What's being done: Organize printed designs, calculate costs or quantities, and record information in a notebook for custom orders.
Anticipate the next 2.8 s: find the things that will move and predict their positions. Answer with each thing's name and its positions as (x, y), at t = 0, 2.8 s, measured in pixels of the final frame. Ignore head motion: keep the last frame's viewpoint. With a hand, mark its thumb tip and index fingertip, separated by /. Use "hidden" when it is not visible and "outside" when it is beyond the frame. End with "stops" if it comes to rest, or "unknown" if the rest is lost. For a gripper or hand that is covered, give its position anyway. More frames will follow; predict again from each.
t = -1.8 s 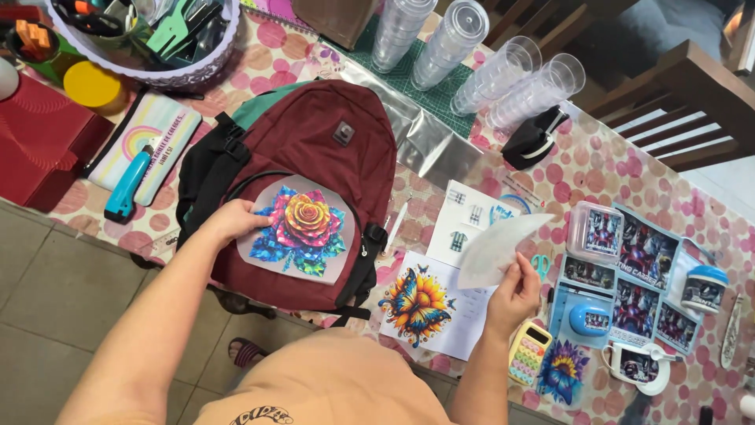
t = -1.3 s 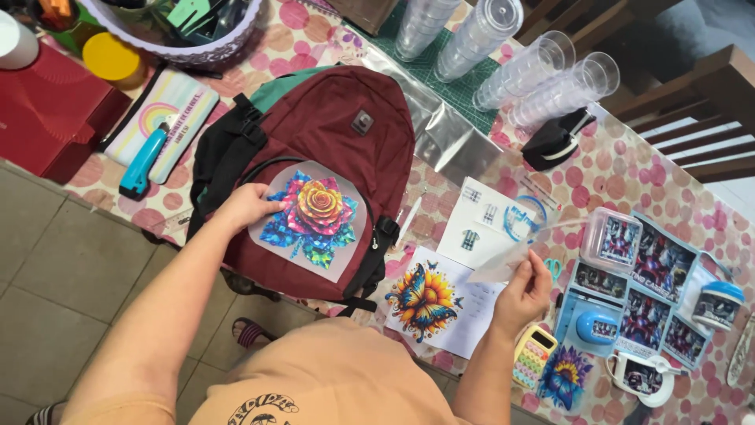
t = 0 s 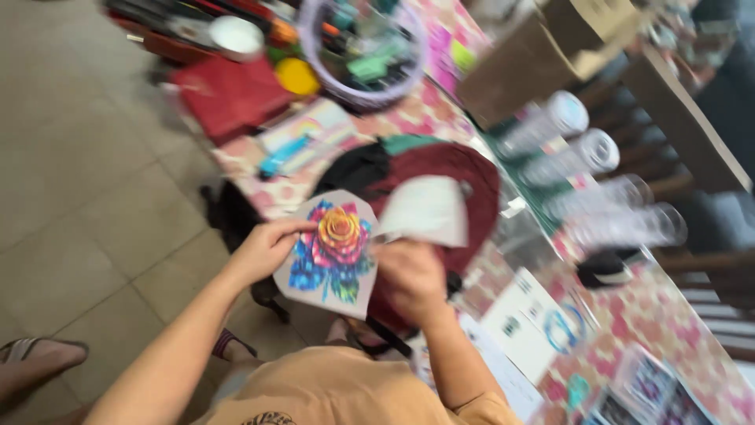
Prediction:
multicolored rose transfer sheet: (332, 251) outside
sunflower and leopard print transfer sheet: (422, 213) outside
left hand: (295, 237)/(316, 225) outside
right hand: (383, 272)/(372, 263) outside

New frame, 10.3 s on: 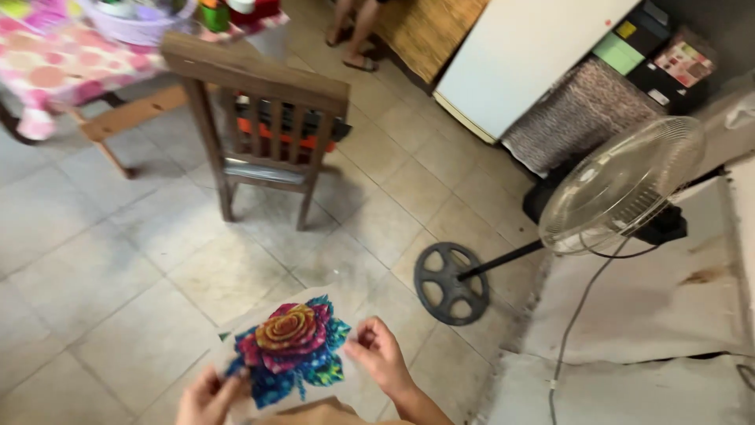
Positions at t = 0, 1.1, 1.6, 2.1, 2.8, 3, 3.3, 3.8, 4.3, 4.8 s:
multicolored rose transfer sheet: (289, 348) (384, 80) (361, 10) outside outside outside outside outside outside outside
left hand: (243, 374)/(244, 363) (397, 83)/(391, 83) (367, 14)/(363, 15) outside outside outside outside outside outside outside
right hand: (346, 345)/(356, 338) (491, 107)/(491, 107) (440, 59)/(438, 58) outside outside outside outside outside outside outside

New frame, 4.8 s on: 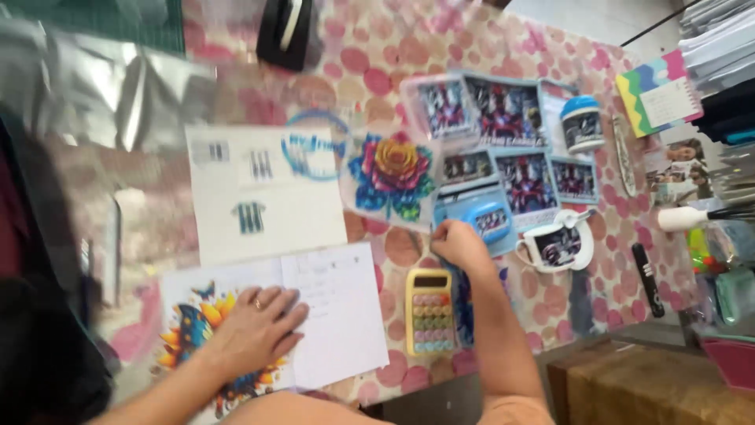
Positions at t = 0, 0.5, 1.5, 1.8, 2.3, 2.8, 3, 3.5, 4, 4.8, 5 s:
ballpoint pen with black cap: (434, 281) (440, 294) (336, 261) (346, 256) (399, 328) (403, 355) (393, 365) (374, 352) (344, 358) (350, 353) (351, 351)
left hand: (300, 336)/(302, 309) (299, 341)/(302, 312) (295, 343)/(303, 310) (294, 343)/(302, 310) (293, 343)/(301, 311) (287, 339)/(295, 305) (284, 332)/(290, 298) (284, 351)/(288, 306) stops
right hand: (434, 244)/(435, 239) (415, 278)/(431, 275) (301, 261)/(303, 259) (314, 256)/(313, 255) (347, 306)/(348, 297) (361, 328)/(364, 328) (348, 341)/(350, 341) (330, 336)/(334, 333) (302, 349)/(305, 348) (310, 346)/(312, 346) (310, 344)/(312, 344)

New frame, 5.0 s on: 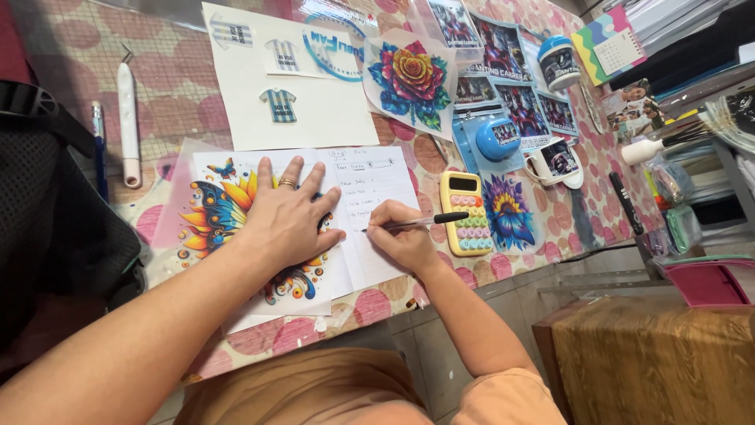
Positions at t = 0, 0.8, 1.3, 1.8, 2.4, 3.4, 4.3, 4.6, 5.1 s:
ballpoint pen with black cap: (418, 222) (423, 226) (424, 222) (425, 220) (427, 219) (429, 216) (437, 220) (436, 221) (443, 219)
right hand: (368, 228)/(371, 226) (375, 227)/(377, 226) (374, 227)/(377, 227) (377, 227)/(380, 226) (379, 225)/(381, 224) (385, 224)/(386, 224) (391, 226)/(393, 222) (392, 225)/(394, 221) (397, 223)/(400, 222)

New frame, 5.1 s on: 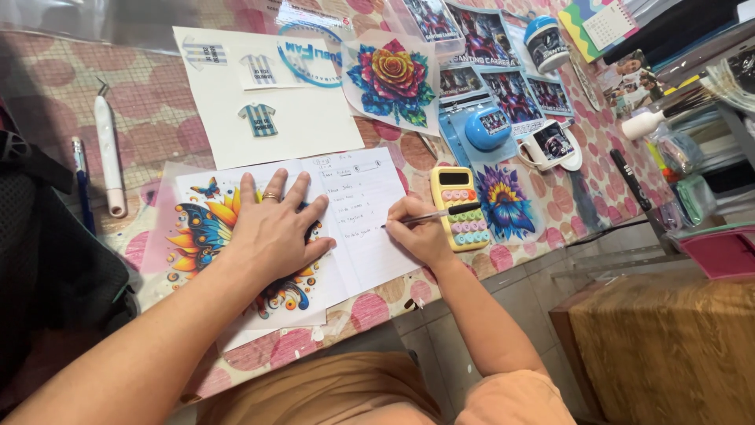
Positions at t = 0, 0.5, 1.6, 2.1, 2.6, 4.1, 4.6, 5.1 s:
butterfly and sunflower transfer sheet: (234, 246) (234, 246) (264, 256) (256, 240) (284, 249) (482, 171) stops
ballpoint pen with black cap: (433, 215) (437, 212) (473, 273) (509, 271) (385, 255) (545, 226) (597, 225) (624, 235)
rainbow-colored design transfer sheet: hidden hidden hidden hidden hidden hidden (567, 187) (611, 177)
left hand: (330, 241)/(324, 199) (331, 241)/(324, 199) (283, 216)/(273, 157) (211, 234)/(203, 167) (261, 245)/(233, 181) unknown
right hand: (388, 224)/(390, 222) (393, 220)/(395, 219) (453, 213)/(444, 203) (483, 228)/(475, 219) (345, 254)/(354, 239) (541, 217)/(552, 210) (601, 212)/(605, 210) (626, 216)/(634, 216)

